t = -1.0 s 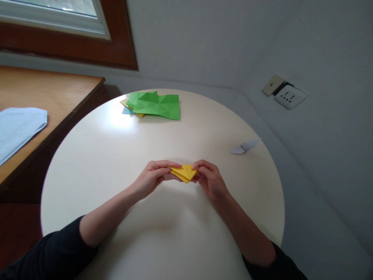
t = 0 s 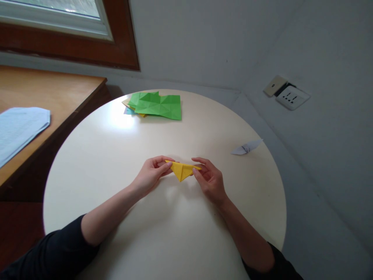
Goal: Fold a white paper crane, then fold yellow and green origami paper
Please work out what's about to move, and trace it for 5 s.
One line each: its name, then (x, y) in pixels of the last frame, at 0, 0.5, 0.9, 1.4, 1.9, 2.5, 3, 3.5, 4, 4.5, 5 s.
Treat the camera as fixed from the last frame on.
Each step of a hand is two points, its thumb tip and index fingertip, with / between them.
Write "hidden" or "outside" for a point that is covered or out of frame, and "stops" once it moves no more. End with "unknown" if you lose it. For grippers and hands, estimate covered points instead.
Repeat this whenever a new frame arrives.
folded yellow origami paper: (182, 170) (183, 169) (181, 171) (180, 172) (181, 161) (179, 156) (177, 139) (178, 140) (179, 140) (178, 141) (176, 140)
left hand: (175, 163)/(175, 163) (176, 163)/(174, 164) (180, 170)/(179, 171) (179, 171)/(180, 171) (179, 162)/(178, 163) (177, 156)/(173, 151) (175, 141)/(173, 140) (179, 143)/(181, 141) (180, 145)/(185, 144) (179, 146)/(183, 143) (179, 146)/(178, 144)
right hand: (193, 170)/(192, 161) (194, 165)/(193, 165) (189, 169)/(187, 168) (189, 165)/(187, 166) (182, 168)/(183, 161) (185, 161)/(184, 155) (181, 144)/(179, 141) stops

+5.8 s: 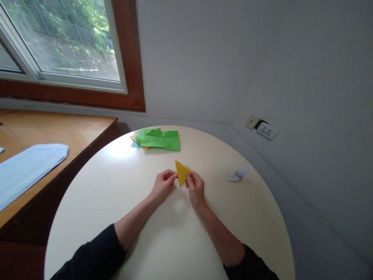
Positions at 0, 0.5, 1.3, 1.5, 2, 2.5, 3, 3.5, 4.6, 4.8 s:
folded yellow origami paper: (182, 173) (179, 176) (177, 176) (178, 177) (179, 177) (183, 177) (177, 177) (174, 179) stops
left hand: (179, 173)/(178, 178) (181, 177)/(181, 180) (176, 176)/(178, 169) (176, 177)/(178, 170) (177, 178)/(178, 171) (178, 180)/(182, 172) (174, 176)/(177, 170) (173, 176)/(175, 173) (173, 175)/(175, 178) (174, 175)/(175, 180)
right hand: (187, 172)/(188, 182) (183, 174)/(184, 180) (180, 177)/(179, 170) (183, 176)/(181, 170) (188, 177)/(184, 172) (190, 176)/(187, 172) (183, 176)/(180, 171) (178, 178)/(176, 173) (179, 177)/(178, 177) (179, 177)/(178, 179)

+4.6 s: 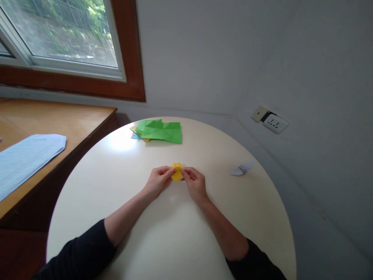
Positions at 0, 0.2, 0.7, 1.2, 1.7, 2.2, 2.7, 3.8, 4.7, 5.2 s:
left hand: (175, 169)/(177, 172) (176, 169)/(176, 173) (176, 169)/(176, 174) (176, 169)/(175, 174) (175, 168)/(174, 164) (168, 163)/(171, 171) (174, 169)/(175, 171) (172, 166)/(170, 164) (169, 175)/(174, 163) (168, 180)/(177, 164)
right hand: (181, 170)/(180, 171) (181, 170)/(180, 172) (181, 171)/(179, 174) (180, 171)/(179, 174) (183, 170)/(183, 163) (180, 172)/(179, 170) (180, 172)/(179, 172) (172, 181)/(173, 170) (186, 176)/(179, 175) (178, 178)/(173, 173)

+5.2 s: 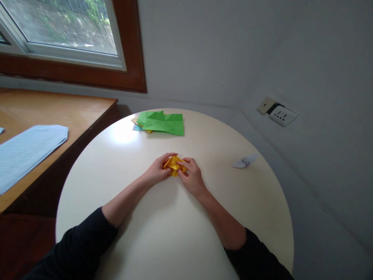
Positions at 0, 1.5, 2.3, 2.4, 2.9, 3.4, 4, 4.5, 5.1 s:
folded yellow origami paper: (175, 166) (176, 166) (176, 165) (175, 164) (173, 163) (175, 163) (227, 136) (229, 146) (229, 147)
left hand: (170, 171)/(179, 156) (175, 171)/(180, 159) (174, 170)/(179, 158) (174, 169)/(179, 158) (173, 166)/(175, 155) (179, 169)/(177, 152) (178, 165)/(175, 152) (178, 163)/(176, 154) (176, 161)/(175, 159)
right hand: (180, 169)/(175, 164) (178, 167)/(174, 166) (179, 167)/(175, 166) (179, 167)/(176, 163) (183, 164)/(179, 158) (185, 163)/(181, 158) (236, 131)/(232, 129) (239, 143)/(236, 143) (249, 116)/(246, 117)

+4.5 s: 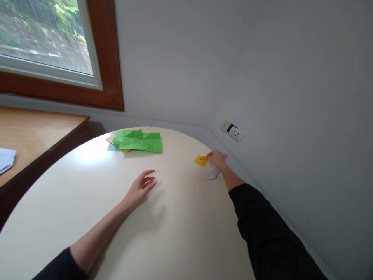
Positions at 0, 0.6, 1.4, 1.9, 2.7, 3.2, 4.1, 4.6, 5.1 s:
large creased green paper sheet: (142, 142) (142, 142) (142, 142) (142, 142) (142, 142) (146, 140) (145, 185) (146, 194) (148, 197)
left hand: (157, 181)/(155, 173) (155, 179)/(155, 178) (154, 179)/(150, 188) (155, 181)/(151, 190) (144, 168)/(146, 159) (143, 151)/(146, 142) (137, 214)/(140, 203) (146, 204)/(149, 193) (149, 202)/(148, 184)
right hand: (209, 157)/(207, 157) (212, 136)/(211, 136) (171, 191)/(167, 184) (171, 192)/(167, 184) (172, 191)/(167, 184) (171, 191)/(167, 184) (172, 195)/(168, 176) (170, 205)/(156, 197) (173, 205)/(162, 198)

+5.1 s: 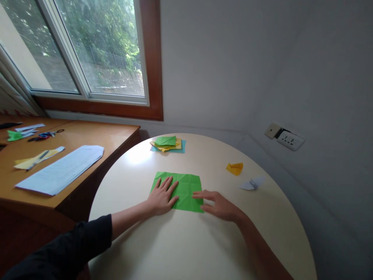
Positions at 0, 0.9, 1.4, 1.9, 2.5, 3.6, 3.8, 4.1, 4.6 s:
large creased green paper sheet: (177, 191) (181, 191) (180, 191) (181, 191) (183, 192) (180, 202) (180, 203) (181, 201) (185, 198)
left hand: (178, 197)/(178, 182) (178, 198)/(176, 182) (158, 186)/(158, 174) (193, 192)/(189, 179) (175, 190)/(173, 177) (171, 229)/(180, 196) (171, 229)/(180, 198) (167, 223)/(180, 203) (165, 213)/(175, 208)
right hand: (199, 204)/(189, 196) (184, 191)/(182, 180) (184, 191)/(183, 180) (189, 191)/(185, 178) (202, 186)/(204, 173) (188, 226)/(189, 191) unknown

